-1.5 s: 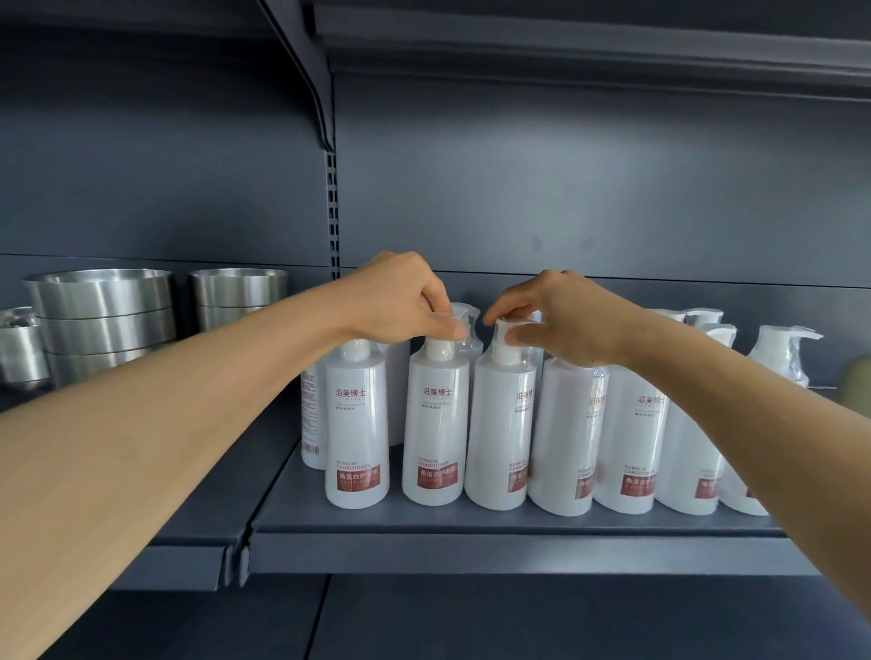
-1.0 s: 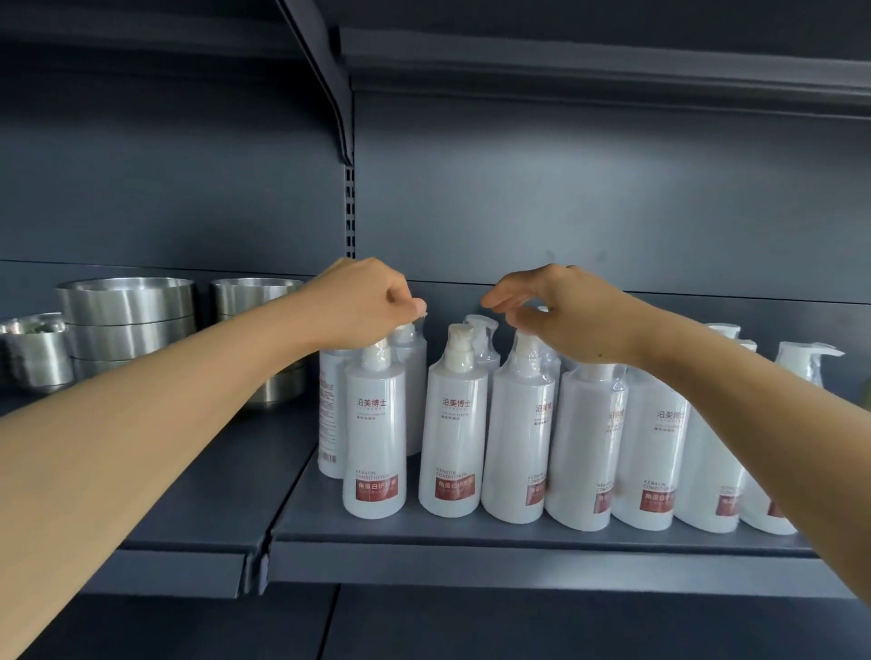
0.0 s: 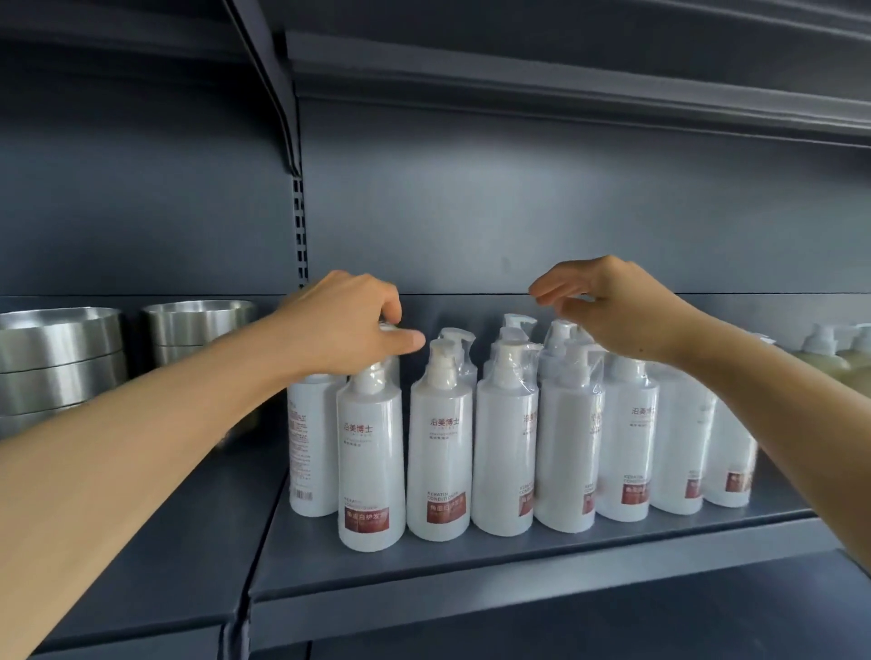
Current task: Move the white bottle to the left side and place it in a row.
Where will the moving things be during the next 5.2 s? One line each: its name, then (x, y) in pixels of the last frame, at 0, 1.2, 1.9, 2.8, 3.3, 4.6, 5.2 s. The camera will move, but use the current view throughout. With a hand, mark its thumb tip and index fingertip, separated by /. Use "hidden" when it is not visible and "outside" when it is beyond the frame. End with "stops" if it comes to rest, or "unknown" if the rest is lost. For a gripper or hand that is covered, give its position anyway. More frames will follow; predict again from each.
white pump bottle: hidden (684, 355) (696, 357) (700, 357) (704, 351) stops
left hand: (425, 334)/(401, 328) (649, 347)/(644, 349) (662, 345)/(638, 346) (653, 346)/(643, 348) (614, 307)/(607, 300) (562, 317)/(554, 312) (543, 333)/(534, 329)
right hand: (564, 296)/(529, 295) (669, 333)/(652, 335) (687, 337)/(674, 340) (695, 333)/(677, 339) (669, 318)/(647, 308) (607, 311)/(582, 307) (626, 364)/(630, 359)

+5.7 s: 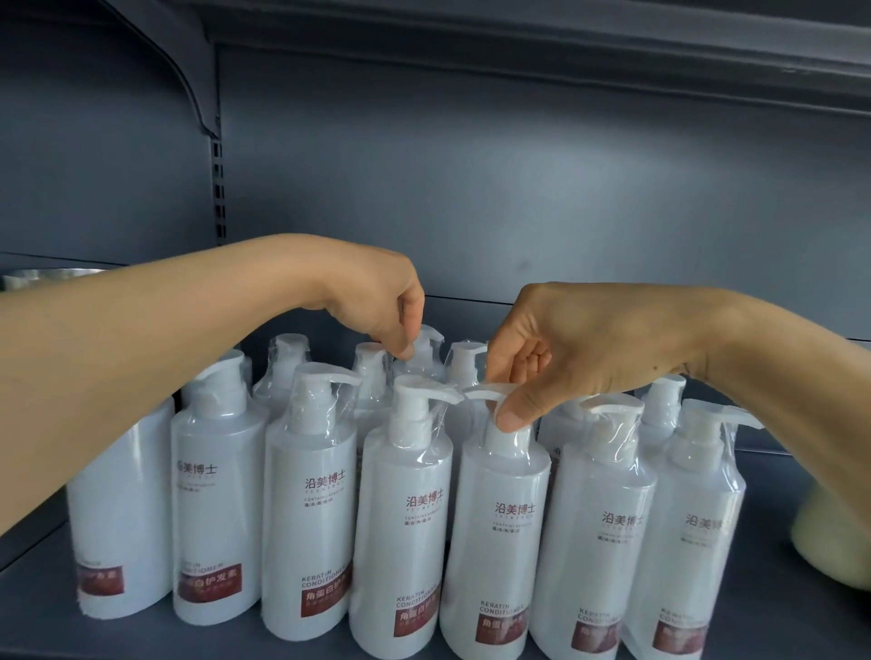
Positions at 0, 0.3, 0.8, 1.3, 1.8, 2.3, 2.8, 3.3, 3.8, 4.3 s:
white pump bottle: (497, 536) (497, 516) stops
white pump bottle: (370, 395) (370, 395) (377, 395) (394, 397) (395, 397) (390, 396) (386, 397) (390, 397) stops
white pump bottle: (463, 384) (463, 384) (462, 388) (486, 390) (488, 388) (482, 390) (483, 384) (483, 388) stops
left hand: (413, 357)/(411, 346) (401, 347)/(397, 351) (389, 374)/(407, 376) (420, 373)/(419, 375) (416, 375)/(420, 382) (413, 377)/(404, 375) (433, 367)/(416, 359) (401, 375)/(433, 376) (421, 377)/(400, 368) (428, 376)/(418, 374)
right hand: (488, 432)/(500, 422) (487, 327)/(465, 328) (463, 373)/(464, 368) (486, 375)/(511, 382) (491, 380)/(492, 390) (493, 379)/(478, 377) (494, 367)/(460, 353) (484, 378)/(489, 360) (497, 381)/(475, 370) (482, 372)/(476, 369)

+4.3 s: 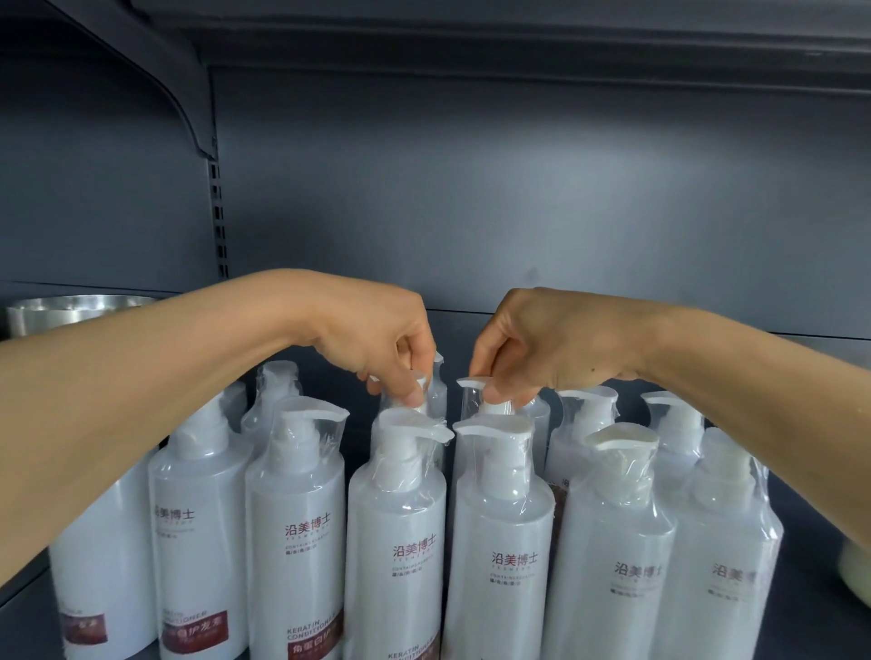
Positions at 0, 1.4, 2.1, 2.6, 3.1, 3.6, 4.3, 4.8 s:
white pump bottle: (573, 446) (573, 446) (582, 421) (566, 444) (574, 441) (580, 446) (575, 450) hidden
left hand: (424, 402)/(414, 400) (480, 368)/(473, 365) (584, 413)/(613, 417) (595, 408)/(591, 407) (582, 417)/(620, 393) (578, 417)/(609, 390) (380, 332)/(400, 320) (188, 353)/(219, 335)
right hand: (481, 397)/(475, 394) (555, 337)/(551, 350) (679, 422)/(659, 420) (678, 421)/(663, 424) (668, 417)/(663, 424) (664, 419)/(653, 425) (499, 362)/(476, 334) (256, 355)/(262, 360)

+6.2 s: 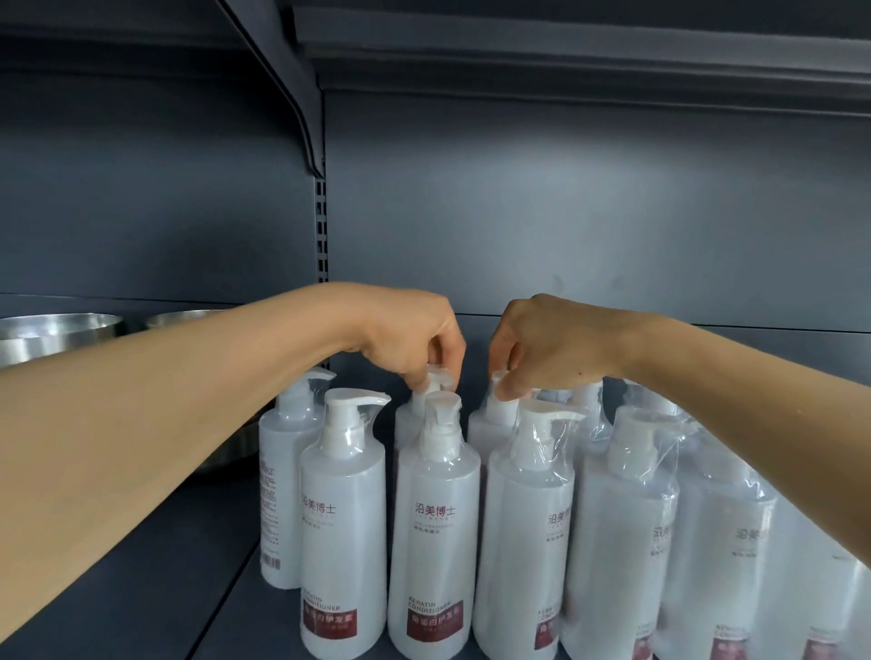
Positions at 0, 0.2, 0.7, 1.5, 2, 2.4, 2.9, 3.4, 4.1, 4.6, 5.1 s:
white pump bottle: (286, 483) (286, 483) (286, 483) (286, 483) (286, 483) (285, 487) (293, 489) (316, 459) (333, 425) stops
left hand: (425, 390)/(453, 394) (438, 367)/(439, 371) (430, 379)/(442, 372) (432, 389)/(440, 388) (395, 347)/(400, 344) (314, 397)/(314, 399) (355, 373)/(327, 397) (347, 386)/(360, 378) (371, 383)/(375, 381) (376, 380)/(379, 380) (344, 391)/(368, 367)
right hand: (496, 389)/(504, 387) (495, 380)/(528, 395) (512, 403)/(484, 405) (483, 399)/(496, 407) (457, 350)/(442, 349) (364, 414)/(344, 405) (339, 413)/(330, 410) (360, 398)/(360, 405) (386, 372)/(373, 396) (388, 376)/(370, 391) (344, 397)/(345, 405)

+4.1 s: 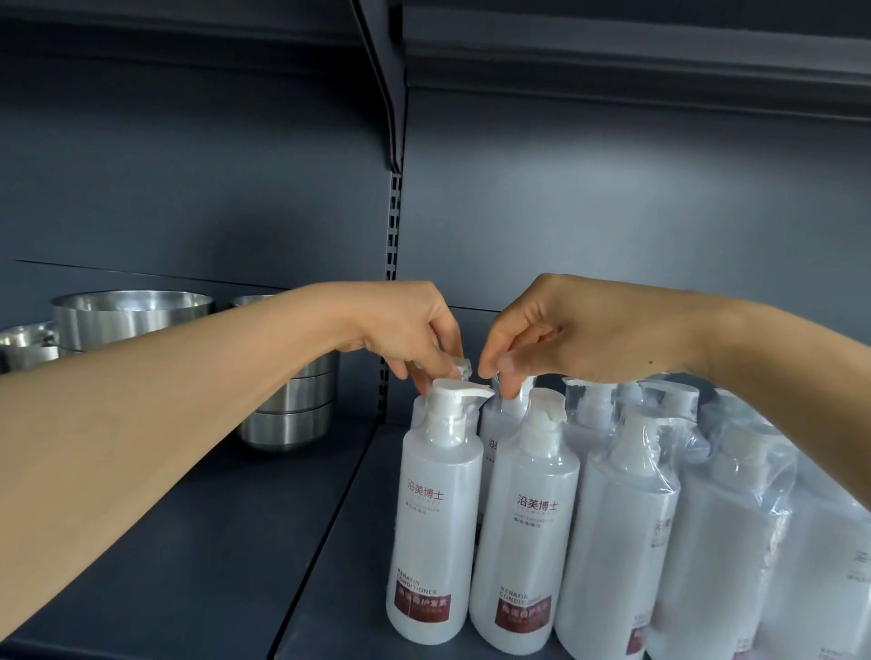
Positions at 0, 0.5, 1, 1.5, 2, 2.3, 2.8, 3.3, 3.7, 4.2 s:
white pump bottle: (635, 384) (635, 384) (635, 384) (635, 384) (635, 384) (635, 384) (635, 384) (650, 401) (661, 407) (703, 396)
white pump bottle: (738, 391) (738, 391) (738, 391) (738, 391) (738, 391) (738, 391) (738, 391) (748, 414) (753, 416) (799, 401)
left hand: (460, 376)/(461, 374) (464, 373)/(464, 374) (434, 382)/(452, 360) (394, 461)/(400, 396) (481, 364)/(484, 329) (589, 346)/(594, 323) (658, 356)/(669, 351) (651, 377)/(658, 391) (681, 381)/(672, 390) (719, 382)/(702, 386)
right hand: (492, 366)/(478, 387) (493, 369)/(475, 383) (458, 386)/(455, 394) (450, 401)/(441, 392) (658, 331)/(620, 332) (781, 318)/(717, 328) (775, 369)/(744, 363) (742, 388)/(737, 399) (754, 391)/(743, 396) (802, 388)/(798, 398)

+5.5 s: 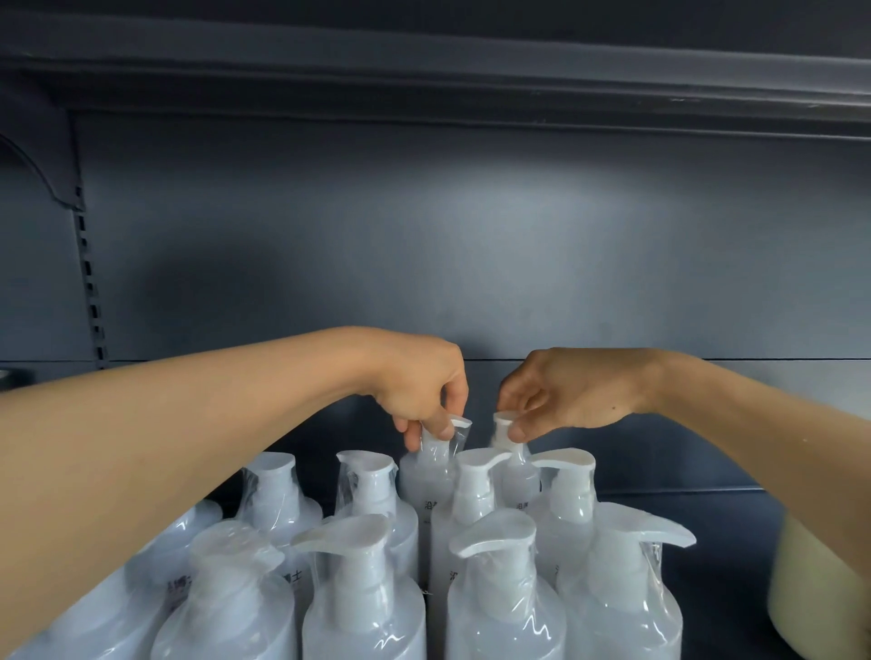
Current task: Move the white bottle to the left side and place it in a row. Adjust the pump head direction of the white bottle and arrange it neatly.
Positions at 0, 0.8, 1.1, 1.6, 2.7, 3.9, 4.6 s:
white pump bottle: (430, 474) (440, 468) (442, 462) (447, 460) (442, 462) hidden (401, 542)
white pump bottle: (514, 465) (520, 466) (524, 471) (532, 465) (523, 467) hidden (508, 543)
left hand: (449, 430)/(447, 436) (479, 437)/(478, 439) (436, 440)/(474, 417) (461, 438)/(463, 428) (455, 440)/(463, 441) outside/(52, 480) outside/(141, 656)
right hand: (500, 434)/(505, 437) (514, 429)/(530, 442) (512, 434)/(558, 450) (555, 444)/(524, 438) (510, 433)/(527, 444) (374, 650)/(386, 514) outside

